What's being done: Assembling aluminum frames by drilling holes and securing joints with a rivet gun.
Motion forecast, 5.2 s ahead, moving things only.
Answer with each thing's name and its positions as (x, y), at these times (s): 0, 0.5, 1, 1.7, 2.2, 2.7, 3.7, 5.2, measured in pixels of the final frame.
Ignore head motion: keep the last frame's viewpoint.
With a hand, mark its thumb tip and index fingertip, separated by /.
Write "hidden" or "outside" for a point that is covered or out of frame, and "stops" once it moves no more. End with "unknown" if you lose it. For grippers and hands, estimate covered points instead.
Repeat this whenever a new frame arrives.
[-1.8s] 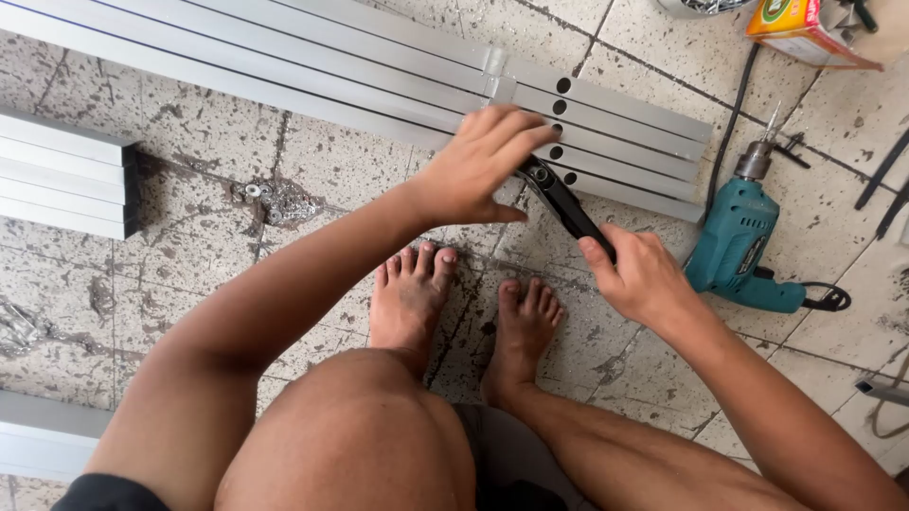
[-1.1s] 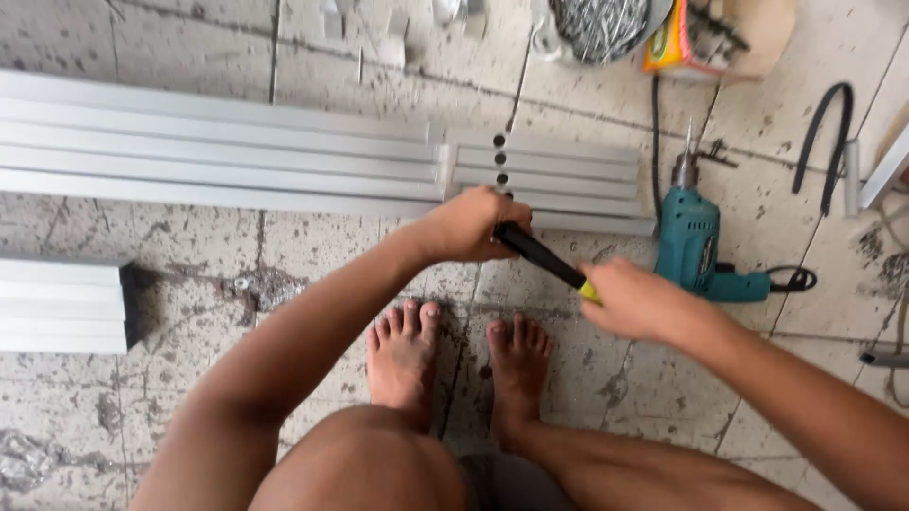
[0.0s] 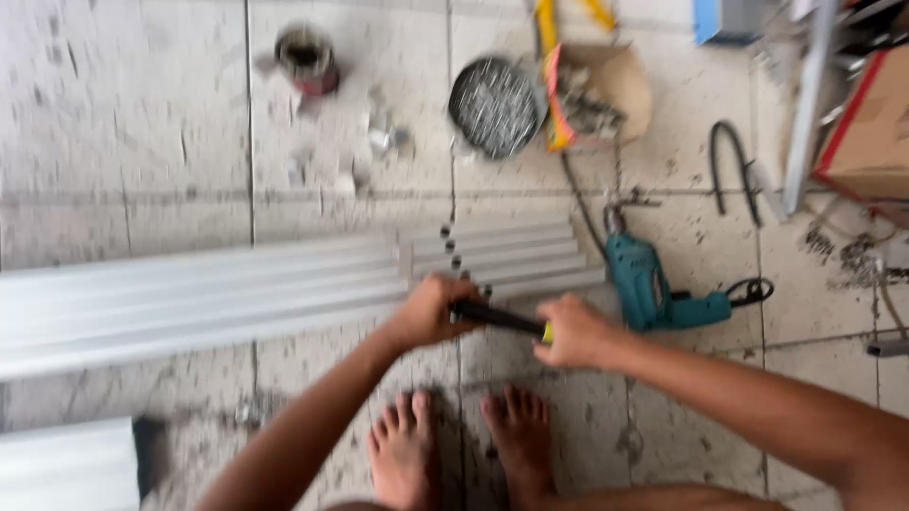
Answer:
black rivet gun with yellow grips: (503, 319) (510, 332) (502, 322) (392, 278) (455, 353) (483, 362) (490, 275) (501, 323)
long aluminum tube with a hole: (298, 324) (291, 331) (283, 335) (272, 348) stops
small silver blind rivet: hidden hidden hidden hidden (510, 104) (505, 324) (377, 239) (431, 301)
left hand: (480, 327)/(483, 308) (482, 336)/(488, 322) (483, 334)/(484, 315) (419, 280)/(426, 268) (471, 375)/(452, 364) (491, 386)/(463, 368) (476, 279)/(507, 238) (414, 309)/(412, 315)
right hand: (534, 349)/(548, 333) (545, 372)/(549, 350) (538, 347)/(547, 342) (486, 275)/(469, 265) (498, 103)/(495, 103) (501, 314)/(497, 315) (491, 368)/(484, 364) (526, 366)/(539, 383)

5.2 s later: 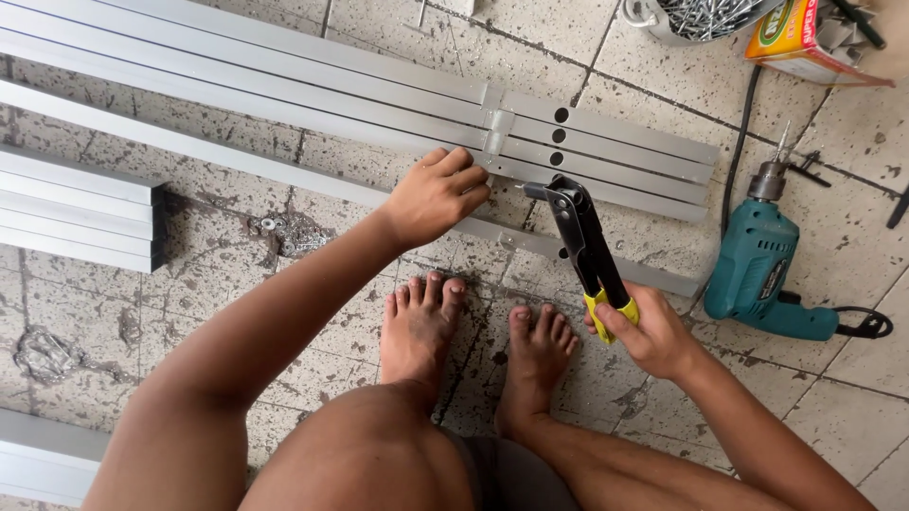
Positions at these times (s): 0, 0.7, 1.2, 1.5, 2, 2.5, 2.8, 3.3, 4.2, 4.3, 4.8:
black rivet gun with yellow grips: (584, 244) (578, 248) (583, 245) (586, 227) (576, 221) (564, 215) (569, 208) (585, 236) (572, 215) (572, 219) (563, 211)
small silver blind rivet: (513, 186) (507, 192) (507, 184) (512, 166) hidden hidden hidden hidden hidden hidden hidden
left hand: (489, 188)/(484, 193) (466, 207)/(469, 195) (495, 194)/(501, 187) (501, 170)/(488, 180) (498, 164)/(485, 171) (502, 176)/(490, 167) (500, 197)/(503, 146) (544, 215)/(543, 215) (548, 219)/(562, 198) (549, 224)/(560, 197) (543, 225)/(546, 196)
right hand: (595, 303)/(595, 325) (591, 305)/(592, 326) (595, 300)/(595, 320) (601, 284)/(601, 307) (595, 270)/(594, 299) (591, 255)/(615, 237) (576, 257)/(617, 224) (644, 304)/(660, 303) (585, 255)/(605, 272) (591, 265)/(614, 268) (602, 259)/(625, 255)

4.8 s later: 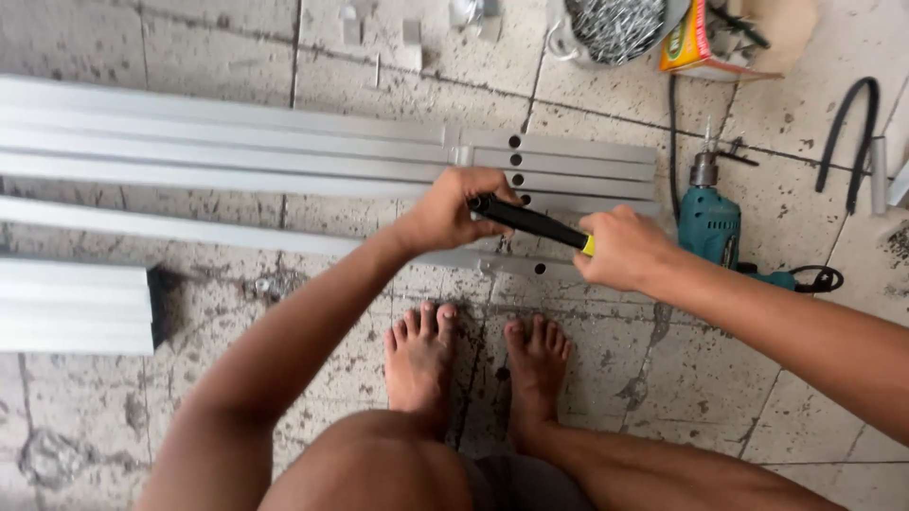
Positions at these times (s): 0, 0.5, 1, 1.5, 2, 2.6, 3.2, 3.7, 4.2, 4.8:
black rivet gun with yellow grips: (530, 223) (535, 221) (544, 246) (534, 225) (524, 97) (474, 270) (483, 331) (505, 327) (486, 272) (581, 184)
long aluminum tube with a hole: (298, 185) (295, 184) (296, 186) (290, 193) (279, 196) stops
small silver blind rivet: hidden hidden hidden hidden hidden hidden hidden (539, 293) (501, 210) hidden
left hand: (514, 239)/(511, 212) (510, 231)/(505, 202) (512, 243)/(512, 223) (517, 236)/(518, 212) (411, 90)/(215, 18) (489, 301)/(454, 285) (492, 359)/(464, 335) (510, 351)/(485, 323) (512, 288)/(468, 284) (579, 191)/(554, 186)
right hand: (573, 259)/(594, 253) (575, 270)/(609, 253) (597, 292)/(628, 296) (566, 254)/(588, 251) (596, 181)/(558, 120) (579, 197)/(574, 185) (482, 337)/(489, 328) (527, 287)/(531, 285) (554, 308)/(508, 222) (525, 296)/(473, 263)

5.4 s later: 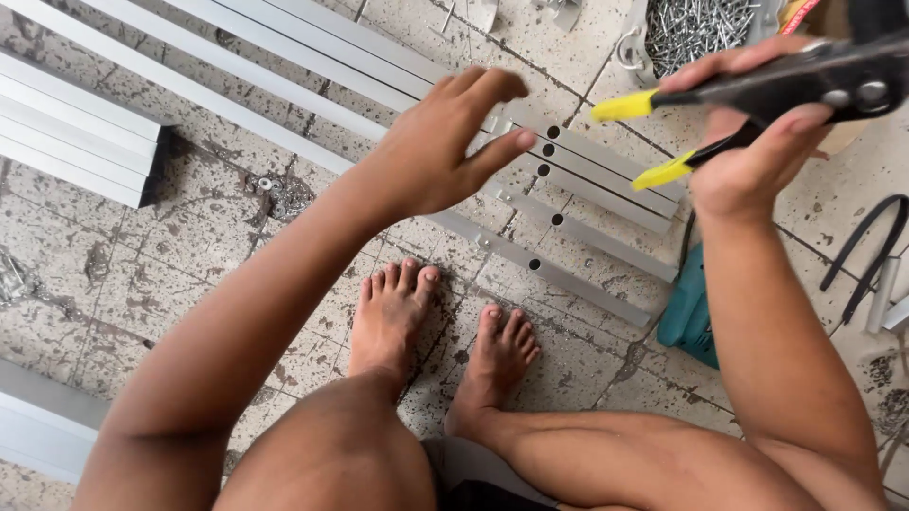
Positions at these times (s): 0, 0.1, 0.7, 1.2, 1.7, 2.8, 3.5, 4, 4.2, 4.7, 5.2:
black rivet gun with yellow grips: (774, 97) (760, 66) (691, 95) (768, 144) (721, 224) (545, 185) (543, 196) (546, 211) (556, 234) (568, 257) (559, 258)
long aluminum tube with a hole: (315, 102) (315, 102) (315, 102) (312, 140) (322, 143) stops
long aluminum tube with a hole: (330, 68) (330, 68) (330, 68) (330, 68) (330, 68) (350, 90) (343, 104) (338, 102) (338, 108) (345, 118) (302, 88)
small silver blind rivet: hidden hidden outside (831, 17) (710, 139) hidden hidden hidden hidden hidden hidden
left hand: (538, 136)/(527, 98) (508, 154)/(498, 117) (457, 114)/(470, 105) (471, 216)/(452, 208) (483, 166)/(486, 148) (486, 155)/(477, 158) (487, 181)/(493, 165) (519, 223)/(539, 204) (519, 226)/(540, 209) (533, 228)/(537, 234) (523, 230)/(540, 221)
right hand: (810, 114)/(749, 63) (777, 75)/(742, 36) (669, 101)/(683, 66) (748, 144)/(750, 119) (699, 232)/(688, 205) (536, 193)/(543, 192) (537, 213)/(549, 203) (533, 232)/(553, 220) (572, 306)/(598, 272) (615, 322)/(619, 266) (593, 322)/(603, 283)

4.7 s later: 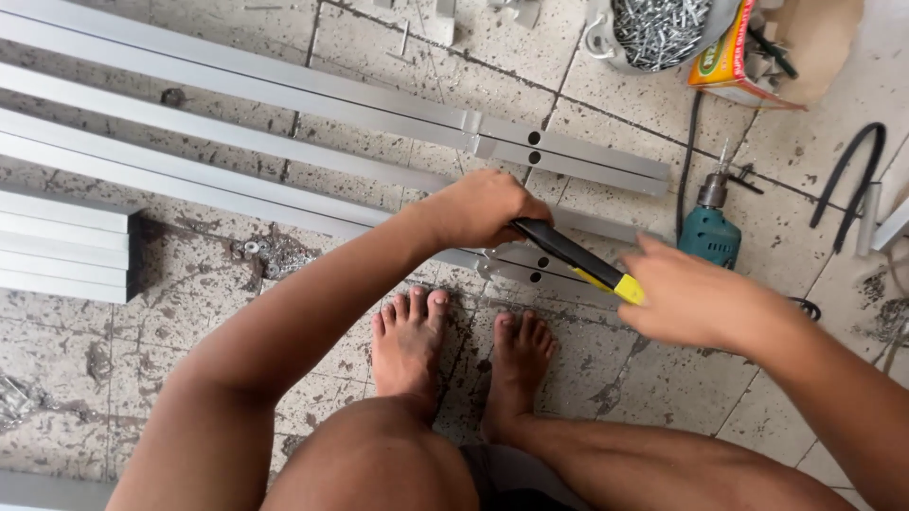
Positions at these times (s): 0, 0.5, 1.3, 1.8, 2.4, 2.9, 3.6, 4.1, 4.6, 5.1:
black rivet gun with yellow grips: (571, 255) (561, 256) (564, 234) (577, 224) (496, 167) (496, 301) (515, 333) (525, 326) (579, 211) (623, 166)
long aluminum tube with a hole: (315, 156) (255, 134) (182, 111) (167, 117) (296, 153) stops
small silver blind rivet: hidden hidden hidden hidden hidden hidden (530, 256) (544, 265) (533, 129) (532, 79)
left hand: (532, 236)/(537, 241) (524, 242)/(539, 229) (535, 242)/(549, 226) (541, 228)/(548, 213) (505, 152)/(508, 121) (517, 320)/(498, 267) (542, 361)/(525, 286) (551, 361)/(528, 295) (612, 241)/(552, 180) (630, 170)/(610, 147)
right hand: (629, 310)/(621, 250) (605, 309)/(607, 267) (576, 280)/(594, 242) (589, 251)/(587, 229) (605, 154)/(568, 137) (662, 20)/(672, 1) (538, 273)/(519, 237) (541, 274)/(533, 236) (537, 285)/(542, 220) (620, 238)/(574, 222)

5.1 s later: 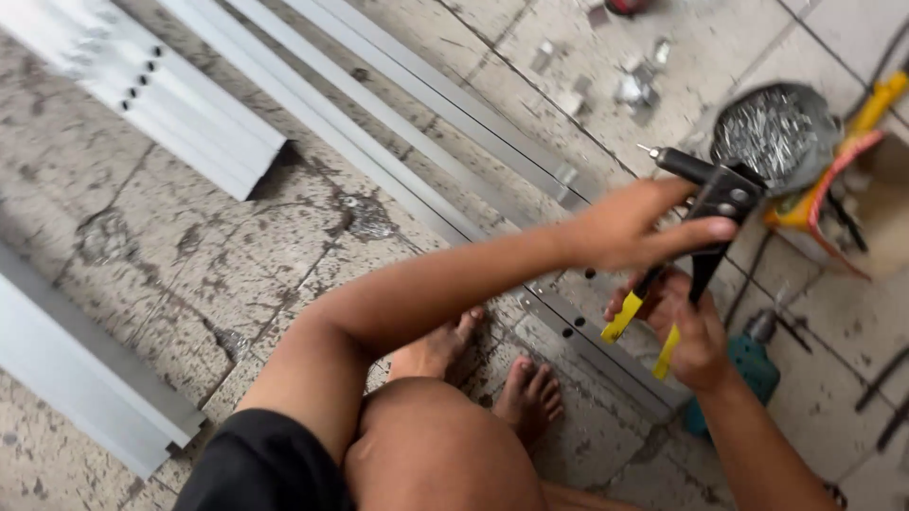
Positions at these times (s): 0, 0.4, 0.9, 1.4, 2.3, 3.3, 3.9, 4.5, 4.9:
black rivet gun with yellow grips: (699, 241) (678, 292) (644, 276) (614, 249) (615, 233) (632, 261) (615, 254) (619, 255) (636, 263)
long aluminum tube with a hole: (433, 105) (433, 105) (433, 105) (433, 105) (433, 105) (454, 115) stops
small silver blind rivet: (646, 149) (638, 212) (594, 204) hidden hidden hidden hidden hidden hidden
left hand: (712, 228)/(693, 222) (566, 212)/(573, 193) (564, 206)/(559, 202) (562, 204)/(553, 200) (561, 207)/(549, 199) (589, 253)/(611, 229) stops
right hand: (674, 307)/(634, 285) (685, 317)/(644, 320) (652, 296)/(625, 320) (630, 271)/(618, 307) (628, 251)/(652, 300) (652, 288)/(666, 304) (614, 295)/(630, 308) (608, 292)/(638, 317) (668, 318)/(684, 324)

